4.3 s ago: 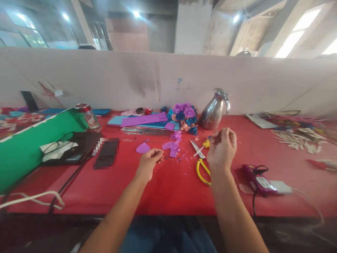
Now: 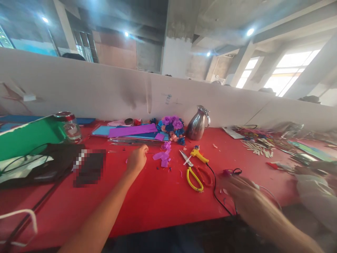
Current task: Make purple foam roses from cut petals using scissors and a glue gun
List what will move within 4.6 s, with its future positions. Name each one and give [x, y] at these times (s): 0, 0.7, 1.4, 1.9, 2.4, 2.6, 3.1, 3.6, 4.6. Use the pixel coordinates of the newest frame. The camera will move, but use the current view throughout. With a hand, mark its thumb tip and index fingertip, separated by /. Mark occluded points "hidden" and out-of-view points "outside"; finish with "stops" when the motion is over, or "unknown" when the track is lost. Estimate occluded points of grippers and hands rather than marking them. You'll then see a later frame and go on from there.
rounded purple foam petal: [157, 156] [157, 156] [154, 157] [152, 160] [152, 160] [152, 160] [151, 160] [152, 159] [151, 157]
left hand: [144, 151]/[149, 152] [131, 149]/[132, 149] [145, 165]/[152, 165] [128, 154]/[129, 153] [153, 154]/[152, 152] [154, 153]/[153, 152] [146, 160]/[149, 154] [149, 156]/[151, 156] unknown
right hand: [216, 186]/[207, 182] [168, 154]/[167, 156] [166, 152]/[164, 150] [168, 155]/[167, 156] [161, 151]/[157, 151] [157, 154]/[154, 150] [168, 161]/[167, 160] [170, 162]/[167, 163] [174, 156]/[171, 157]

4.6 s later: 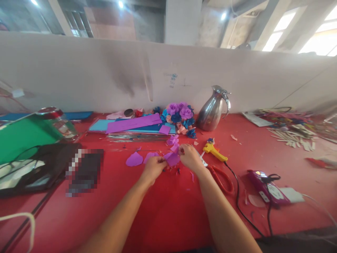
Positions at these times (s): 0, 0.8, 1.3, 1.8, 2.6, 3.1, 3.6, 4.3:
yellow glue gun: [213, 150] [213, 150] [213, 150] [206, 159] [188, 181] [177, 177] [174, 177] [175, 182]
purple foam piece for rose centre: [173, 160] [165, 153] [163, 154] [161, 163] [162, 176] stops
thin wire stem: hidden [162, 154] [162, 152] [158, 160] [161, 170] stops
right hand: [182, 155]/[178, 155] [168, 149]/[168, 151] [167, 150]/[166, 151] unknown

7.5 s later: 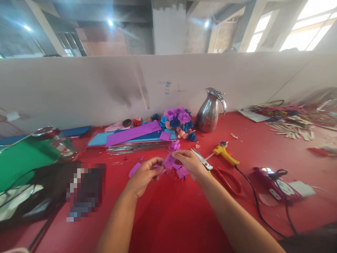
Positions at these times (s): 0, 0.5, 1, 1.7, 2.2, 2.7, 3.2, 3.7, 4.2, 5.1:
right hand: [171, 153]/[168, 158] [170, 155]/[168, 159] [169, 155]/[168, 160] [169, 156]/[170, 159] [172, 160]/[171, 162] [171, 158]/[171, 161] [171, 160]/[171, 162] stops

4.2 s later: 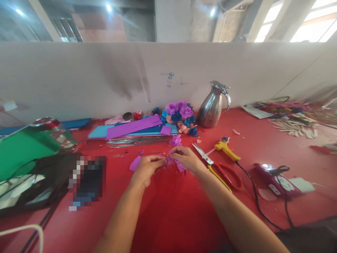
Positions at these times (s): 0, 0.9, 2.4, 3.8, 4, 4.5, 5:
purple foam piece for rose centre: [169, 160] [169, 160] [169, 159] [170, 159] [170, 159] [170, 158] [164, 150]
left hand: [170, 161]/[168, 161] [168, 162]/[167, 161] [169, 162]/[167, 160] [170, 162]/[169, 161] [170, 162]/[168, 160] [171, 161]/[169, 162] [167, 156]/[164, 154]
right hand: [170, 156]/[170, 156] [171, 155]/[170, 156] [170, 155]/[170, 156] [171, 156]/[169, 156] [170, 156]/[169, 156] [171, 155]/[170, 154] [162, 160]/[163, 161]

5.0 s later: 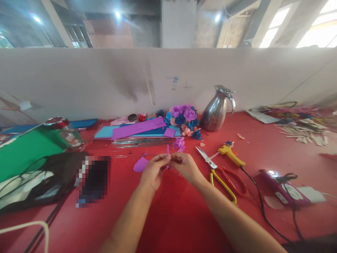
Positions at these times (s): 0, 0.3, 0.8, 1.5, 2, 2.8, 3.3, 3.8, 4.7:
purple foam piece for rose centre: [168, 152] [168, 150] [165, 151] [163, 151] [165, 150] [161, 145] [157, 145] [161, 145] [159, 150]
small purple foam square: hidden hidden hidden hidden hidden [182, 161] [182, 161] [182, 161] [170, 160]
thin wire stem: [168, 162] [169, 160] [167, 160] [166, 160] [166, 160] [164, 155] [160, 154] [161, 155] [158, 158]
left hand: [171, 157]/[168, 156] [169, 156]/[168, 157] [170, 157]/[169, 158] [168, 156]/[166, 158] [170, 157]/[169, 158] [168, 152]/[163, 153] [163, 151]/[158, 152] [165, 154]/[162, 154] [171, 157]/[167, 158]
right hand: [166, 162]/[167, 163] [167, 163]/[167, 164] [166, 164]/[166, 165] [165, 165]/[164, 166] [165, 165]/[163, 167] [193, 169]/[193, 165] [191, 158]/[189, 158] [188, 165]/[188, 166] [171, 162]/[173, 154]

